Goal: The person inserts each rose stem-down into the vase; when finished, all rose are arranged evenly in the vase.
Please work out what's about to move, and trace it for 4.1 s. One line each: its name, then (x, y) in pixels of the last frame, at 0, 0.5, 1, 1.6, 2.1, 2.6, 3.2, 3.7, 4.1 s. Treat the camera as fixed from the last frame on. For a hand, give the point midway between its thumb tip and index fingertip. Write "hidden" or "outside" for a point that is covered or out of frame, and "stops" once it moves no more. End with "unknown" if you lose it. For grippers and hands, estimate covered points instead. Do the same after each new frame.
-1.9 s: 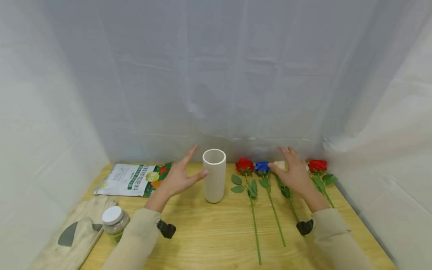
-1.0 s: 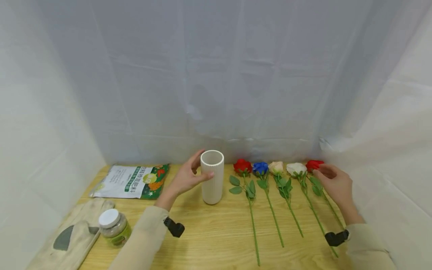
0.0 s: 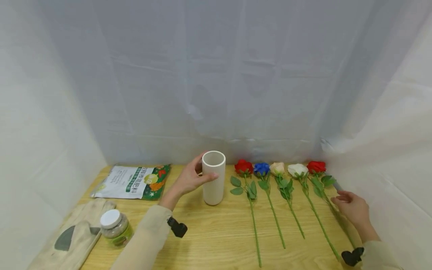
red rose: (320, 185) (320, 185) (320, 185) (325, 188) (326, 174) (314, 163) (309, 150) (301, 136) (292, 129)
right hand: (325, 192) (323, 197) (323, 199) (325, 201) (320, 185) (305, 175) (289, 156) (273, 142) (263, 135)

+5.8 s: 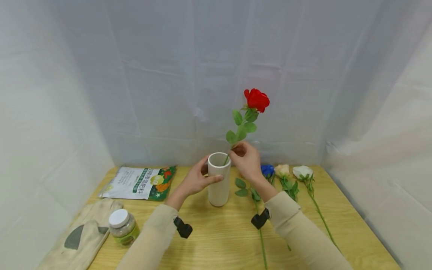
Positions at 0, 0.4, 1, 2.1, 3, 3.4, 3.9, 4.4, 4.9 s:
red rose: (242, 130) (233, 134) (228, 141) stops
right hand: (224, 150) (219, 153) (217, 155) (281, 160) (307, 183) (310, 190) (311, 195) (309, 198) (307, 195)

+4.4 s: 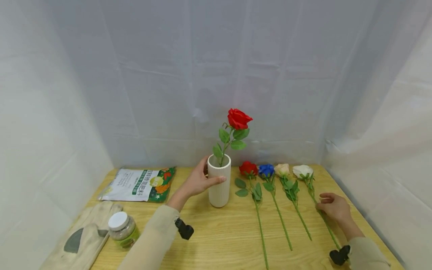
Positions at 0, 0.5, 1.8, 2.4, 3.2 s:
white rose: (313, 194) (313, 192) (306, 147) (302, 134) (283, 124)
right hand: (310, 197) (307, 195) (290, 152) (284, 137) (263, 130)

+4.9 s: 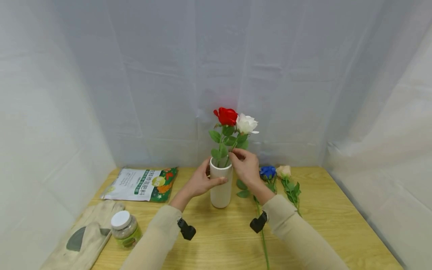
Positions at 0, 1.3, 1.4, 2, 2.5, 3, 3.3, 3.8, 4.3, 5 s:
peach rose: (294, 194) (294, 194) (294, 194) (294, 194) (294, 194) (294, 194) (294, 194) (294, 197) (297, 187) (297, 176)
right hand: (224, 151) (277, 163) (282, 167) (295, 186) (294, 197) (290, 201) (289, 201) (290, 203) (293, 195) (292, 183)

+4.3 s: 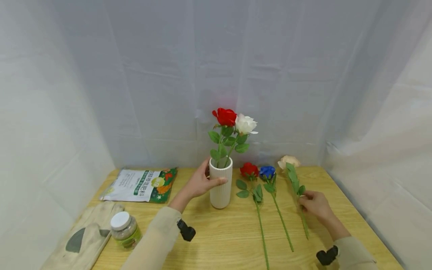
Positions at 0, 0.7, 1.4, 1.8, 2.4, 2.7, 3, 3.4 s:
peach rose: (296, 187) (296, 176) (297, 160) (290, 151) (283, 140) (274, 134) (270, 130) (264, 127)
right hand: (292, 195) (291, 183) (287, 167) (279, 158) (269, 147) (262, 141) (254, 136) (247, 135)

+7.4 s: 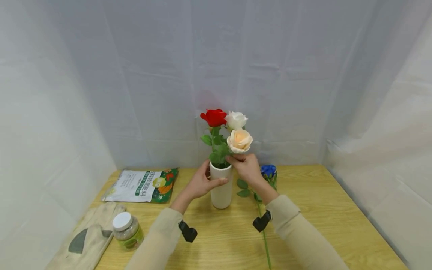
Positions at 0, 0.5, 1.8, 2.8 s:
right hand: (225, 164) (227, 157) (266, 176) (269, 201)

